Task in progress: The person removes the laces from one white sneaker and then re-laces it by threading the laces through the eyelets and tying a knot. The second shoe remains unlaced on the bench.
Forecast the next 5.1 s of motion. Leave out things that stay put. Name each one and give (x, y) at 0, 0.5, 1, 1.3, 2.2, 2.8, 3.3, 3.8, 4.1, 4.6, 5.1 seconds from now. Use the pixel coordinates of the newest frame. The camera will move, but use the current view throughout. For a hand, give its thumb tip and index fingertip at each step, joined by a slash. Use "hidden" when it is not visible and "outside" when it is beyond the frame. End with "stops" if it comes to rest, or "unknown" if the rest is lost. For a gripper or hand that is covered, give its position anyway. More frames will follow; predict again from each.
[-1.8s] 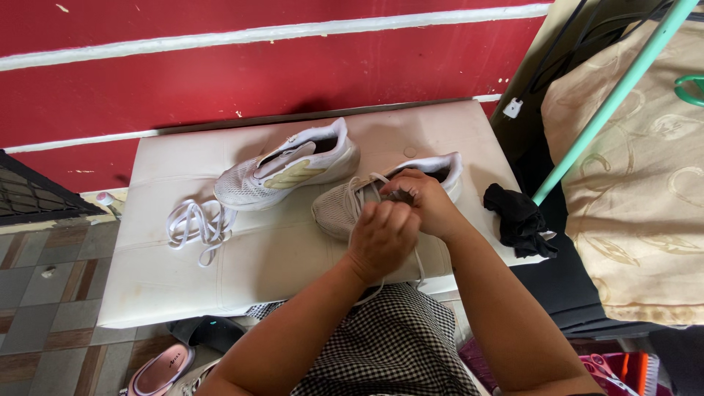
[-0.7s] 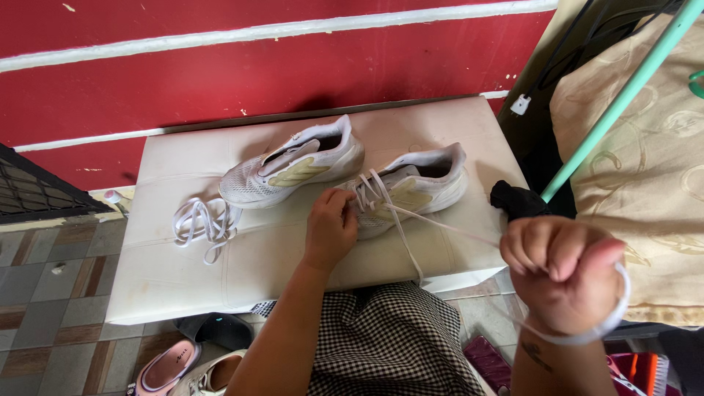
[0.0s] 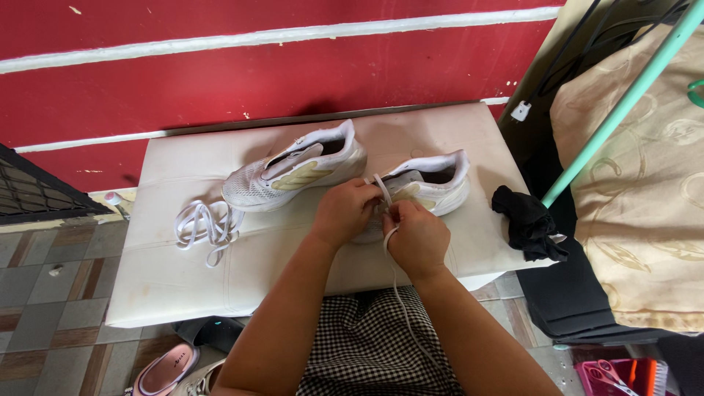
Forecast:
white sneaker: (409, 195) (405, 196) (400, 195) (400, 195) (401, 195) (405, 203) (398, 202) (404, 206) (401, 208) (403, 212) (412, 215)
white shoelace: (388, 233) (381, 220) (385, 223) (381, 229) (385, 217) (393, 222) (396, 219) (395, 216) (399, 216) (405, 221) (415, 225)
left hand: (375, 201)/(380, 196) (381, 196)/(376, 195) (378, 195)/(365, 188) (381, 197)/(368, 191) (377, 200)/(364, 190) (386, 203)/(376, 192) (373, 205)/(369, 203) (377, 215)/(370, 212) (363, 204)/(362, 186) (370, 205)/(371, 195) (358, 209)/(339, 197)
right hand: (385, 216)/(391, 212) (388, 231)/(384, 228) (398, 213)/(385, 218) (391, 217)/(373, 215) (387, 219)/(385, 216) (398, 228)/(395, 223) (403, 212)/(408, 207) (385, 185)/(387, 189) (394, 195)/(395, 198) (416, 200)/(414, 204) (445, 231)/(455, 234)

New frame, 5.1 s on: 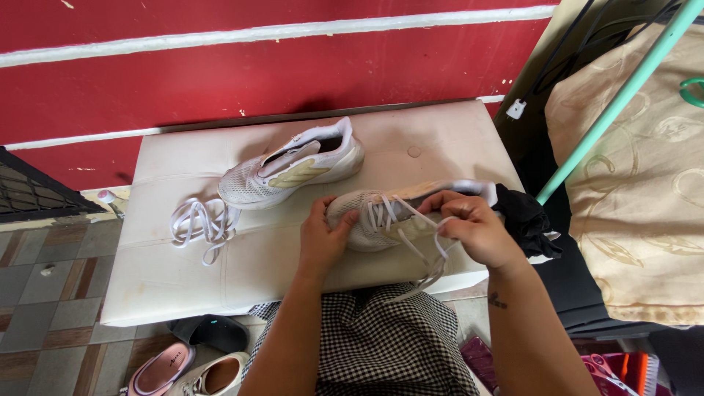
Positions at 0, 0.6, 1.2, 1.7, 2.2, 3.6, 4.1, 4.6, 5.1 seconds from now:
white sneaker: (409, 216) (404, 205) (404, 203) (406, 204) (399, 203) (400, 203) (398, 205) (399, 206) (402, 201)
white shoelace: (412, 225) (405, 224) (398, 228) (396, 226) (393, 221) (382, 215) (347, 213) (361, 227) (382, 220)
left hand: (355, 210)/(336, 197) (341, 193)/(326, 182) (379, 209)/(373, 213) (384, 213)/(379, 220) (384, 228)/(378, 236) (375, 230)/(375, 225) (196, 204)/(201, 195) (230, 171)/(219, 145) (380, 214)/(381, 218)
right hand: (442, 231)/(451, 234) (425, 232)/(428, 234) (416, 266)/(420, 268) (407, 265)/(414, 265) (408, 256)/(412, 253) (401, 207)/(409, 196) (416, 208)/(408, 195) (412, 213)/(410, 202) (409, 221)/(411, 201)

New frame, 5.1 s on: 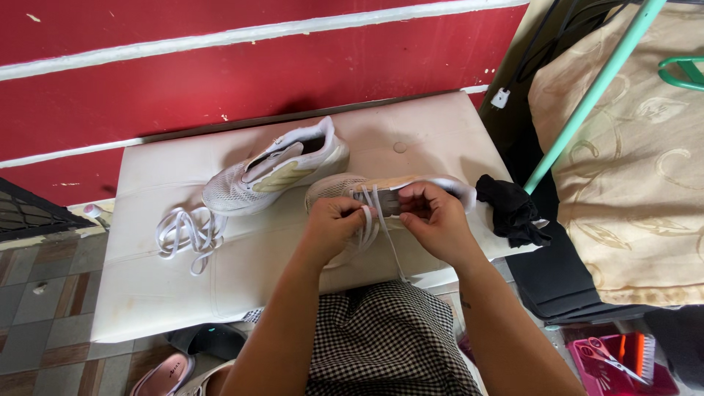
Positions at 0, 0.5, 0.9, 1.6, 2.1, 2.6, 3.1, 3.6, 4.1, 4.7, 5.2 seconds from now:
white shoelace: (372, 218) (379, 216) (378, 219) (392, 213) (388, 219) (384, 220) (380, 222) (378, 220) (380, 220) (368, 214) (362, 210)
left hand: (369, 212)/(371, 216) (377, 216)/(370, 223) (376, 223)/(371, 224) (383, 222)/(394, 204) (382, 224)/(384, 215) (378, 224)/(379, 219) (380, 219)/(378, 211) (379, 218)/(380, 211) (383, 217)/(384, 210) (358, 207)/(355, 208) (378, 209)/(376, 209)
right hand: (398, 218)/(399, 198) (398, 208)/(392, 212) (382, 233)/(386, 218) (384, 223)/(381, 219) (383, 229)/(385, 227) (387, 216)/(388, 220) (381, 218)/(384, 218) (386, 218)/(387, 217) (386, 212)/(386, 217) (377, 218)/(382, 205) (392, 208)/(398, 184)

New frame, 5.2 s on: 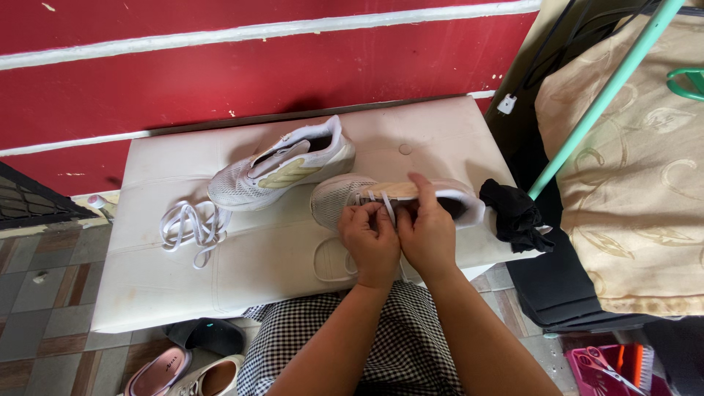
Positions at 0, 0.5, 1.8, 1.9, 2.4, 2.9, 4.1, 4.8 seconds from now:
white shoelace: (368, 209) (372, 205) (378, 209) (376, 209) (377, 207) (376, 207) (351, 251) (352, 250)
left hand: (384, 209)/(382, 209) (385, 208)/(382, 208) (384, 211)/(385, 213) (383, 211)/(385, 212) (385, 208)/(387, 208) (382, 209)/(386, 210) (391, 193)/(387, 192) (394, 192)/(392, 193)
right hand: (399, 207)/(406, 184) (405, 197)/(399, 186) (405, 206)/(408, 190) (400, 208)/(408, 190) (402, 214)/(406, 191) (407, 207)/(405, 194) (406, 183)/(397, 180) (407, 186)/(399, 182)

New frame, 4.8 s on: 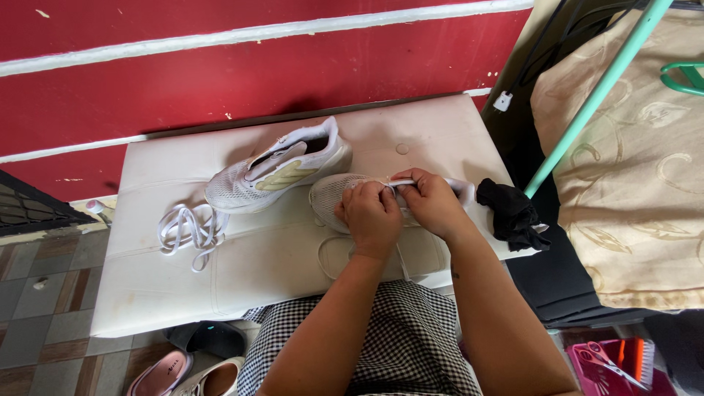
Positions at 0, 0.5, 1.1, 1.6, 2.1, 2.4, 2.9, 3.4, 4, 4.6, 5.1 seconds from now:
white shoelace: (348, 251) (378, 224) (378, 220) (379, 214) (383, 207) (393, 194) (369, 200) (383, 203) (379, 200) (377, 198) (365, 194)
left hand: (389, 192)/(386, 193) (386, 177)/(380, 176) (396, 170)/(395, 175) (394, 144)/(396, 151) (392, 70)/(403, 76) (338, 4)/(355, 8) (186, 147)/(175, 135) (380, 159)/(379, 160) (360, 182)/(358, 186) (346, 183)/(341, 189) (309, 254)/(299, 254)
right hand: (401, 186)/(393, 182) (403, 192)/(394, 186) (407, 202)/(413, 163) (409, 215)/(415, 175) (414, 209)/(414, 178) (410, 204)/(407, 172) (412, 197)/(409, 168) (414, 201)/(411, 175) (416, 194)/(411, 172) (396, 188)/(405, 171) (395, 173)/(414, 149)

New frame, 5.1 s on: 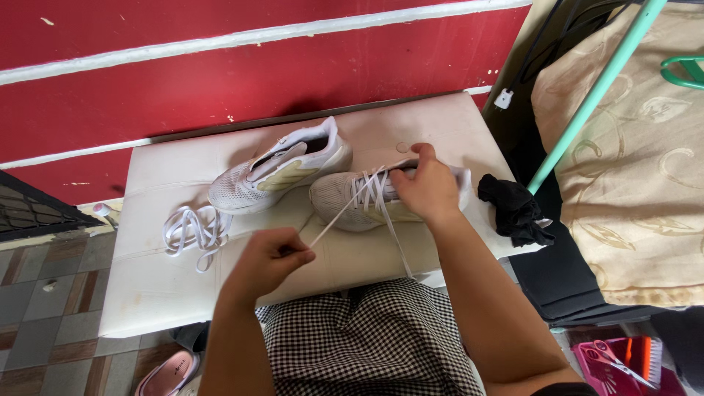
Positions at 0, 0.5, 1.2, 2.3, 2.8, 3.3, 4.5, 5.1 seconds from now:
white shoelace: (367, 195) (373, 190) (368, 202) (362, 195) (360, 200) (366, 207) (367, 220) (363, 220)
left hand: (312, 255)/(302, 254) (359, 214)/(353, 194) (326, 184)/(327, 177) (383, 237)/(390, 235) (386, 246)/(389, 242) (348, 179)/(343, 178) (388, 203)/(385, 194) (384, 199)/(381, 192)
right hand: (397, 173)/(416, 149) (382, 221)/(391, 219) (515, 265)/(503, 271) (369, 216)/(368, 213) (375, 231)/(370, 228) (388, 204)/(389, 186) (396, 219)/(395, 208) (394, 216)/(395, 197)

